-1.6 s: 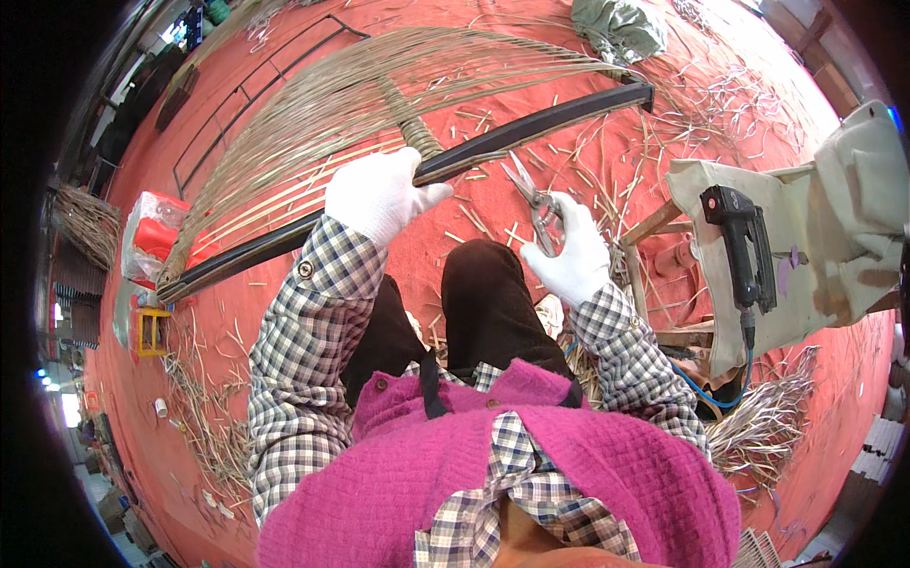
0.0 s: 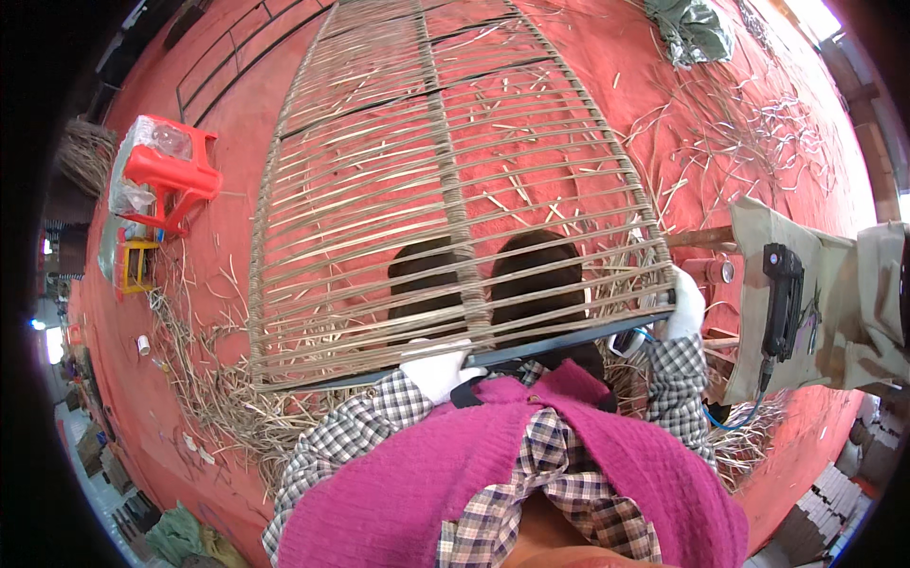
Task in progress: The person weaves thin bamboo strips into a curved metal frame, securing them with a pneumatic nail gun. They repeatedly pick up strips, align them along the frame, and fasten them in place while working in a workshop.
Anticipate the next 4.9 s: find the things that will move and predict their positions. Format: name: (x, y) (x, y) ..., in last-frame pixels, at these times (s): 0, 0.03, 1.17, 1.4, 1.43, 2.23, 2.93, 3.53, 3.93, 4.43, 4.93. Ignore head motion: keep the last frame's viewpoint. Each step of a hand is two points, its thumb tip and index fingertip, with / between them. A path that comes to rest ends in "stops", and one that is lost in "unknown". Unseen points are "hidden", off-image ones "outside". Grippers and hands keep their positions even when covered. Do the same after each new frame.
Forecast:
curved metal frame woven with strips: (448, 185) (449, 184) (427, 189) (449, 180) (455, 183) (525, 200) (477, 175) (629, 235) (679, 289) (651, 231) (664, 239)
bundle of bamboo strips: hidden hidden hidden hidden hidden hidden hidden (653, 464) (653, 464) (653, 464) (672, 455)
long single bamboo strip: hidden hidden (634, 301) (648, 323) (649, 323) (690, 340) (643, 290) (629, 323) (621, 340) stops
left hand: (483, 373)/(467, 346) (484, 375)/(473, 343) (437, 349)/(421, 325) (447, 346)/(438, 315) (452, 346)/(448, 312) (578, 278)/(577, 264) (628, 282)/(615, 276) (615, 253)/(605, 252) (604, 229)/(587, 226) (557, 181)/(550, 176) (573, 177)/(560, 180)
right hand: (677, 268)/(662, 262) (683, 267)/(668, 262) (646, 306)/(632, 311) (661, 365)/(651, 369) (660, 369)/(652, 370) (752, 395)/(754, 391) (635, 299)/(644, 277) (627, 282)/(625, 271) (626, 456)/(629, 460) (634, 479)/(646, 497) (626, 454)/(627, 475)

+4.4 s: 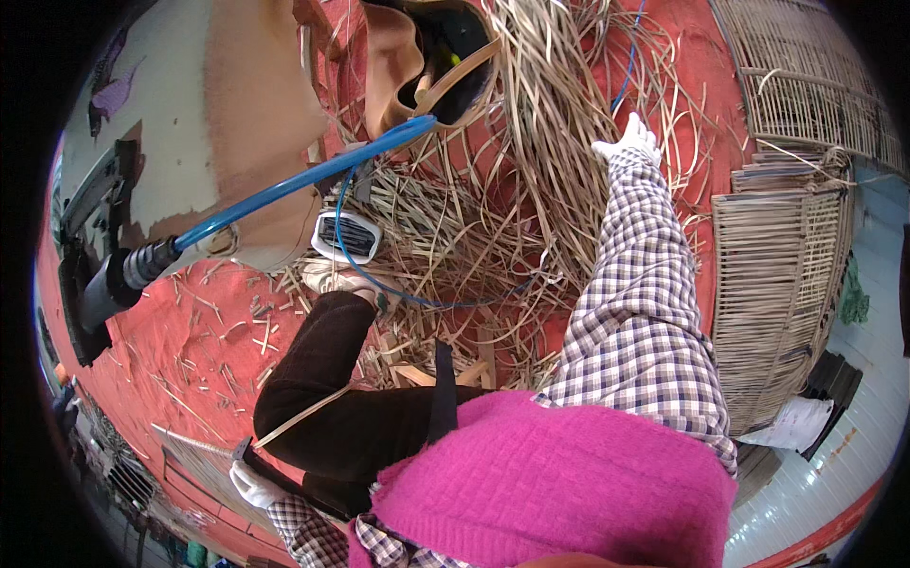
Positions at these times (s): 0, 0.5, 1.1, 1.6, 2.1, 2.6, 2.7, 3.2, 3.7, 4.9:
curved metal frame woven with strips: (213, 480) (206, 462) (203, 453) (208, 465) (210, 487) (263, 548) stops
bundle of bamboo strips: (555, 106) (547, 96) (557, 91) (557, 91) (573, 98) (596, 105) (582, 125) (592, 189) (568, 118) (345, 388)
left hand: (237, 460)/(237, 455) (227, 465)/(235, 458) (225, 455)/(234, 445) (220, 464)/(229, 452) (218, 468)/(227, 452) (175, 454)/(168, 454) (190, 387)/(169, 371) (553, 292)/(581, 258) (638, 224)/(593, 266) (293, 504)/(291, 499)
right hand: (597, 145)/(636, 115) (550, 162)/(593, 143) (555, 179)/(589, 138) (525, 201)/(565, 163) (582, 170)/(585, 166) (611, 186)/(618, 182) (593, 209)/(596, 208) (568, 292)/(571, 281) (522, 275)/(560, 195) (606, 167)/(599, 142)

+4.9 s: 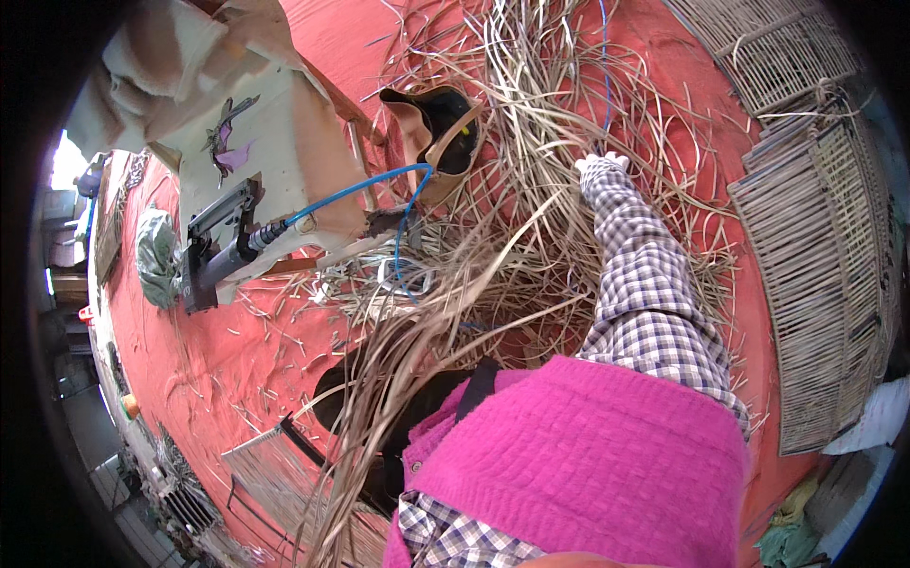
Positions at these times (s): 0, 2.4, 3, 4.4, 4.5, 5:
bundle of bamboo strips: (391, 369) (312, 561) (322, 468) (285, 457) (286, 455) (288, 462)
right hand: (591, 180)/(584, 163) (244, 519)/(253, 521) (378, 523)/(378, 514) (547, 226)/(546, 223) (636, 137)/(635, 131) (666, 98)/(667, 92)

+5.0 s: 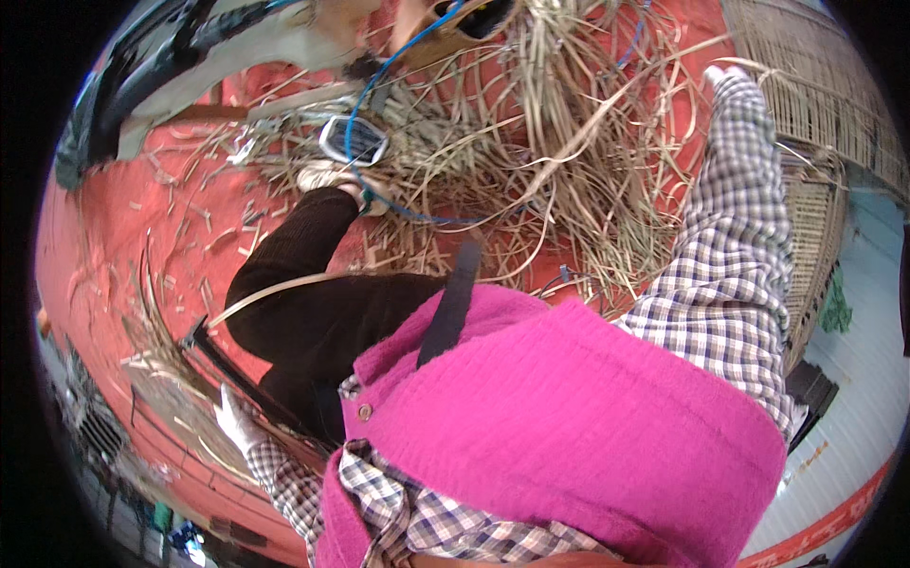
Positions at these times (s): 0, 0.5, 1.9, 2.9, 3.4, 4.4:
bundle of bamboo strips: (188, 376) (197, 381) (189, 373) (191, 355) (245, 405) (280, 449)
long single bamboo strip: (291, 285) (318, 271) (460, 186) (387, 180) hidden hidden
left hand: (219, 385)/(227, 396) (222, 384)/(230, 391) (222, 383)/(228, 390) (218, 366)/(217, 364) (270, 406)/(253, 409) (321, 464)/(304, 445)
right hand: (716, 72)/(716, 67) (467, 270)/(452, 247) (698, 61)/(704, 46) outside (190, 396)/(175, 374) (143, 372)/(156, 382)

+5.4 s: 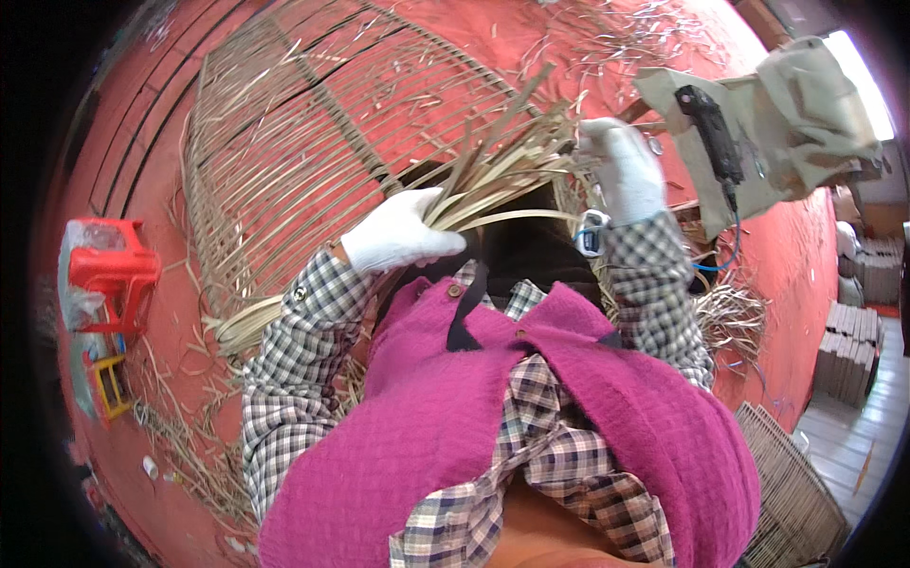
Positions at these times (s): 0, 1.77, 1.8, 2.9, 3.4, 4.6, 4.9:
curved metal frame woven with strips: (348, 135) (348, 135) (348, 135) (348, 135) (348, 135) (372, 82) (373, 78)
bundle of bamboo strips: (462, 202) (473, 215) (474, 213) (470, 209) (489, 201) (541, 107) (535, 108)
left hand: (465, 245)/(464, 222) (464, 251)/(446, 227) (465, 251)/(447, 227) (461, 252)/(459, 224) (474, 250)/(476, 225) (543, 132)/(539, 117) (538, 137)/(532, 124)
right hand: (608, 130)/(588, 127) (546, 190)/(541, 154) (536, 203)/(523, 162) (591, 111)/(569, 94) (590, 118)/(539, 108) (547, 165)/(538, 178) (553, 157)/(545, 173)

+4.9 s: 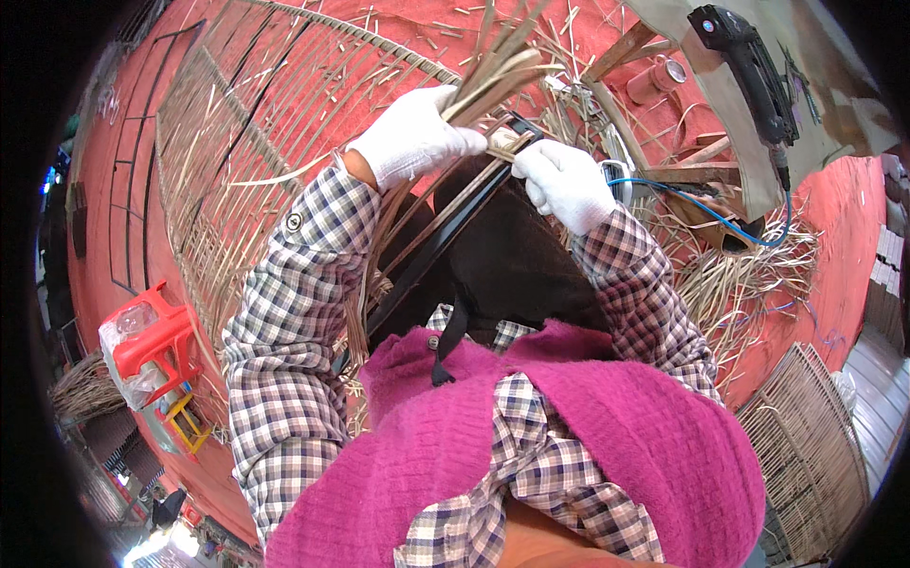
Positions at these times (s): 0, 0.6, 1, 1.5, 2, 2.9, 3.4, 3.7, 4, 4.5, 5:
curved metal frame woven with strips: (263, 149) (268, 155) (268, 140) (263, 144) (268, 153) (280, 181) (285, 185) (288, 189) (289, 193) (272, 187) (257, 174)
black pneumatic nail gun: (749, 74) (749, 74) (749, 74) (749, 74) (749, 74) (788, 88) (625, 165) (622, 158) (623, 154) (618, 149) (631, 166)
bundle of bamboo strips: (476, 97) (519, 96) (533, 97) (533, 97) (533, 99) (549, 85) (559, 86) (565, 85) (565, 87) (539, 67) (483, 61)
left hand: (488, 142)/(481, 116) (515, 130)/(501, 121) (525, 124)/(508, 119) (525, 127)/(510, 118) (530, 137)/(508, 128) (533, 131)/(525, 115) (540, 135)/(528, 116) (543, 135)/(529, 119) (541, 133)/(529, 120) (531, 117)/(520, 111) (502, 105)/(494, 111)
right hand: (520, 158)/(515, 177) (545, 159)/(541, 142) (535, 157)/(536, 130) (528, 140)/(531, 132) (531, 150)/(528, 136) (785, 90)/(784, 97) (626, 221)/(628, 164) (620, 215)/(616, 164) (620, 208)/(616, 161) (616, 200)/(600, 152) (628, 219)/(615, 165)

